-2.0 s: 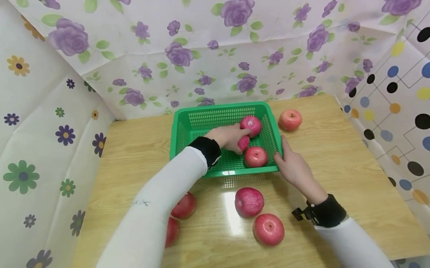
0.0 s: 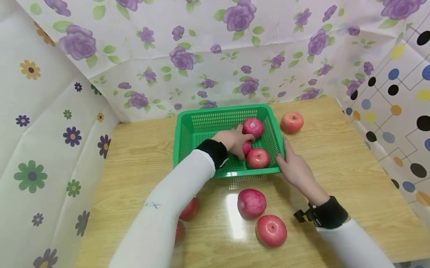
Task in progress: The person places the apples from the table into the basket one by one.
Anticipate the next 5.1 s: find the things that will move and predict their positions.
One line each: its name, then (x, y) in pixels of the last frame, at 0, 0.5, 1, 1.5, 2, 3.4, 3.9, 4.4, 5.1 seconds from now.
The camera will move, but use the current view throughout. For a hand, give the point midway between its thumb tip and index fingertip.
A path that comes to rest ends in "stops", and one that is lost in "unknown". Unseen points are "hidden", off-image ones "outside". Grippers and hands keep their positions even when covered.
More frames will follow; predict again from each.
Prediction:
red apple: (179, 232) (179, 232) (179, 232) (179, 232) (179, 232) (160, 228) (153, 224) (151, 224) (146, 220)
left hand: (245, 149) (241, 144) (236, 140) (212, 142) (168, 163) (167, 227) (164, 223) (165, 220) (158, 215)

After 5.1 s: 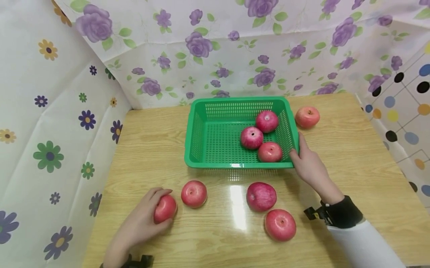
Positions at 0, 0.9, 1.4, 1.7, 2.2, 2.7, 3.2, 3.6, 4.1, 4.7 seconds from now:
red apple: (165, 209) (169, 182) (187, 163) (195, 148) (217, 126) (236, 120) (241, 121) (245, 124) stops
left hand: (171, 204) (176, 179) (192, 162) (201, 147) (221, 125) (239, 121) (242, 123) stops

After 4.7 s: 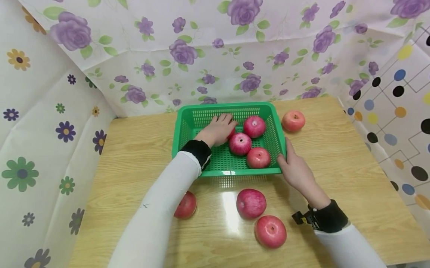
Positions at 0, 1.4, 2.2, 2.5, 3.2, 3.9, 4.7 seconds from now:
left hand: (231, 131) (226, 126) (210, 126) (203, 131) (184, 190) (190, 205) (190, 207)

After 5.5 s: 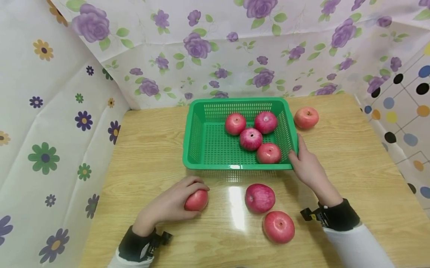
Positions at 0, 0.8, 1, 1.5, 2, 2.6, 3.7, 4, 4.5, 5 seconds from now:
red apple: (196, 199) (208, 183) (213, 172) (233, 152) (238, 145) (241, 149) (242, 154) (242, 153) (237, 154) (237, 154)
left hand: (202, 200) (216, 183) (220, 170) (239, 148) (242, 144) (242, 150) (245, 155) (246, 154) (217, 130) (176, 130)

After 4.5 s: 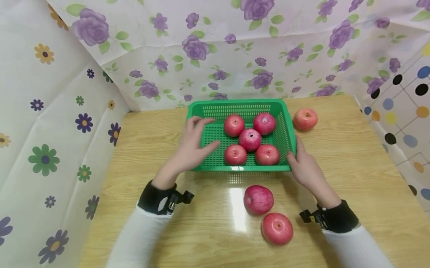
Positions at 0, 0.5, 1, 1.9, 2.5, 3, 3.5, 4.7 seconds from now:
red apple: (277, 229) (277, 229) (277, 229) (277, 229) (277, 229) (276, 228) (276, 230) (284, 222)
left hand: (215, 131) (174, 132) (181, 138) (187, 140) stops
right hand: (287, 140) (288, 141) (287, 140) (287, 140) (291, 173) (262, 223) (260, 230) (269, 225)

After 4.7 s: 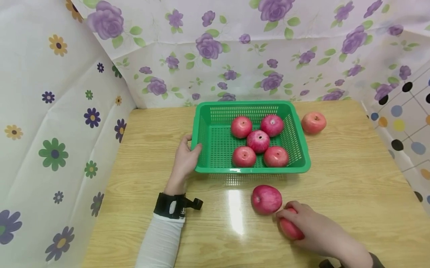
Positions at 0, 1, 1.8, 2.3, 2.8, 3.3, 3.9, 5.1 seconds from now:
red apple: (292, 225) (277, 172) (237, 135) (228, 137) (226, 140) stops
right hand: (279, 227) (266, 176) (228, 137) (220, 139) (216, 141) (217, 144) (217, 145) (219, 139)

